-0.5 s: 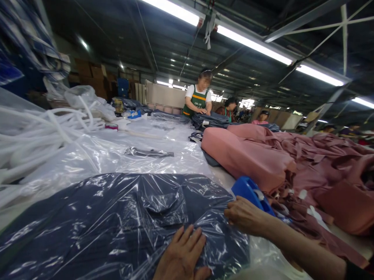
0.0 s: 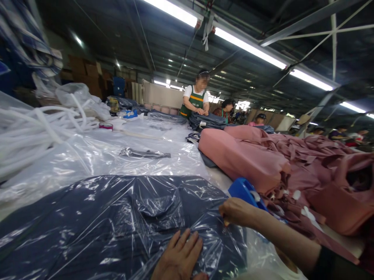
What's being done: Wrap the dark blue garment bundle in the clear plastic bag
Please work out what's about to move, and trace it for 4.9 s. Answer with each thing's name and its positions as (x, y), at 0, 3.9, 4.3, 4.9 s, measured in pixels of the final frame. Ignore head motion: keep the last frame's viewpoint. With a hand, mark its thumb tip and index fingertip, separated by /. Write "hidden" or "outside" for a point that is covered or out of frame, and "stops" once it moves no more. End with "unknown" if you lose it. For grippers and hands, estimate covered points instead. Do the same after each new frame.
dark blue garment bundle in clear plastic bag: (137, 231) (153, 233) (155, 241) (156, 241)
left hand: (206, 273)/(202, 241) outside outside outside

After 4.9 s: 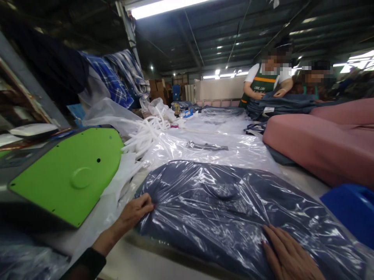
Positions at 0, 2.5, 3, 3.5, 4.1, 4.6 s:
dark blue garment bundle in clear plastic bag: (225, 216) hidden hidden (207, 195) (193, 189) (200, 192)
right hand: (266, 248)/(263, 227) outside unknown

